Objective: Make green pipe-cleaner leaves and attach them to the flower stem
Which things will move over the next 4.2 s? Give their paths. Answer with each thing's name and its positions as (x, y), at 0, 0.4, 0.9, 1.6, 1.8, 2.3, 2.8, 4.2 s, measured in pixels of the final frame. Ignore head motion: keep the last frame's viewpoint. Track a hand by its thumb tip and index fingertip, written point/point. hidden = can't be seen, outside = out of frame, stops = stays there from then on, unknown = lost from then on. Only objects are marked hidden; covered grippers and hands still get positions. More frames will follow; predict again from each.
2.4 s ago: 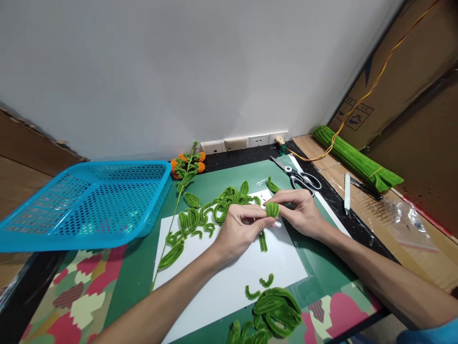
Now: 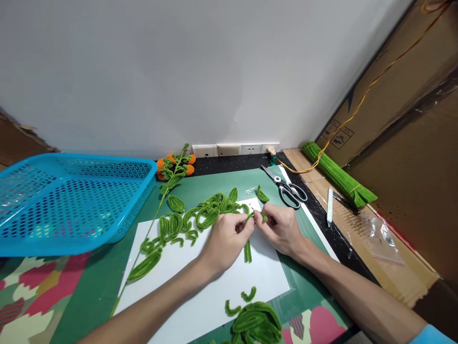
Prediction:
green pipe-cleaner leaf: (260, 217) (261, 222) (262, 223) (262, 223) (261, 225) (257, 229) (223, 209) (213, 229)
short green pipe-cleaner piece: (250, 251) (250, 251) (250, 251) (250, 251) (250, 251) (250, 251) (250, 251) (261, 253)
left hand: (255, 218)/(244, 240) (254, 218)/(240, 239) (255, 219)/(242, 241) (254, 216)/(248, 232) (252, 217)/(247, 232) (250, 221)/(249, 230) (238, 199)/(237, 205) (217, 231)/(227, 229)
right hand: (256, 213)/(270, 228) (257, 216)/(269, 233) (256, 218)/(266, 233) (257, 216)/(267, 233) (256, 217)/(266, 235) (259, 219)/(270, 241) (253, 222)/(267, 237) (262, 238)/(257, 237)

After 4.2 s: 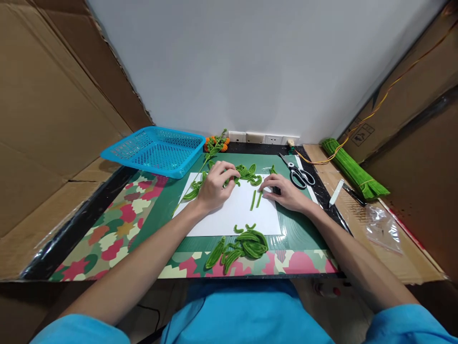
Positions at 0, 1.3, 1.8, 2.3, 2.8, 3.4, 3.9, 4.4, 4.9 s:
short green pipe-cleaner piece: (259, 199) (257, 182) (254, 187) (249, 184) (252, 181) (255, 177) (259, 175) (257, 178) (256, 179)
left hand: (232, 177)/(239, 178) (249, 183)/(246, 193) (248, 192)/(249, 198) (246, 192)/(248, 200) (246, 191)/(248, 192) (252, 183)/(250, 191) (255, 189)/(253, 195) (256, 192)/(254, 198) (254, 192)/(250, 197)
right hand: (262, 193)/(259, 192) (270, 174)/(267, 177) (270, 175)/(266, 176) (259, 190)/(256, 188) (258, 186)/(259, 184) (262, 181)/(261, 181) (259, 182)/(261, 171) (258, 182)/(255, 182) (256, 184)/(255, 190)

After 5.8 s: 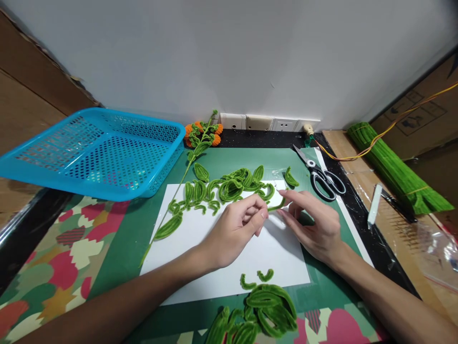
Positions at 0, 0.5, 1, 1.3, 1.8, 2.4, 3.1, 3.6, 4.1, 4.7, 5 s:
left hand: (271, 211)/(265, 222) (272, 214)/(266, 227) (276, 218)/(273, 212) (275, 216)/(277, 199) (275, 213)/(269, 207) (274, 213)/(271, 201) (271, 207)/(268, 211) (268, 208)/(268, 212) (267, 209)/(268, 199) (272, 209)/(274, 208) (272, 209)/(272, 197)
right hand: (282, 211)/(278, 197) (279, 218)/(276, 219) (282, 226)/(279, 231) (283, 220)/(276, 223) (283, 219)/(273, 219) (284, 214)/(277, 214) (278, 213)/(272, 213) (278, 218)/(271, 215) (275, 224)/(275, 228) (275, 227)/(276, 231) (280, 216)/(276, 218)

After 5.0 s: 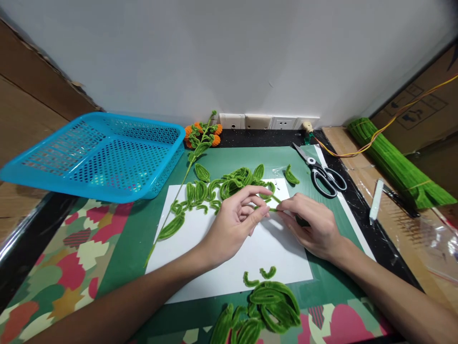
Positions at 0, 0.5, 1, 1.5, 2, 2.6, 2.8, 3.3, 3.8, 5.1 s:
short green pipe-cleaner piece: (274, 205) (273, 209) (271, 211) (271, 211) (273, 213) (274, 214) stops
left hand: (273, 207)/(273, 195) (275, 212)/(277, 206) (278, 217)/(277, 205) (276, 216)/(276, 212) (273, 208)/(274, 210) (273, 209)/(269, 223) (273, 210)/(267, 226) (272, 208)/(266, 223) (273, 212)/(268, 221) (273, 212)/(268, 225)

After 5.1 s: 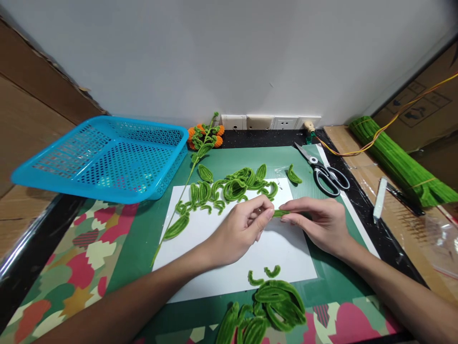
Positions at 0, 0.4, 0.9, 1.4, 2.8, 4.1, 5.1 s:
left hand: (277, 210)/(271, 224) (278, 213)/(273, 226) (278, 213)/(273, 227) (278, 213)/(272, 227) (279, 215)/(277, 217) (275, 209)/(267, 229) (279, 213)/(266, 234)
right hand: (283, 218)/(281, 211) (285, 220)/(279, 218) (288, 219)/(280, 221) (285, 218)/(280, 219) (286, 217)/(280, 217) (285, 215)/(282, 217) (283, 223)/(277, 217)

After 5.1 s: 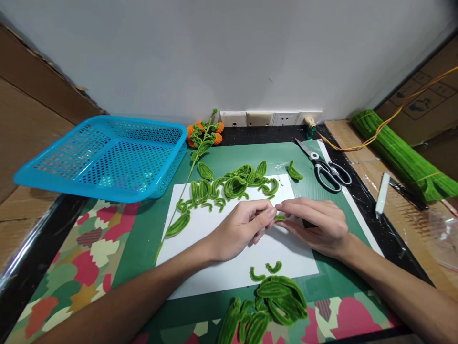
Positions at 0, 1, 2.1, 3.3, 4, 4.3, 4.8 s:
left hand: (279, 209)/(266, 231) (282, 214)/(278, 224) (278, 212)/(279, 213) (276, 211)/(277, 213) (272, 211)/(276, 217) (274, 214)/(274, 221) (275, 220)/(278, 225)
right hand: (283, 219)/(277, 214) (288, 211)/(284, 217) (281, 210)/(282, 213) (282, 215)/(278, 219) (281, 213)/(276, 217) (284, 214)/(276, 209) (286, 221)/(278, 216)

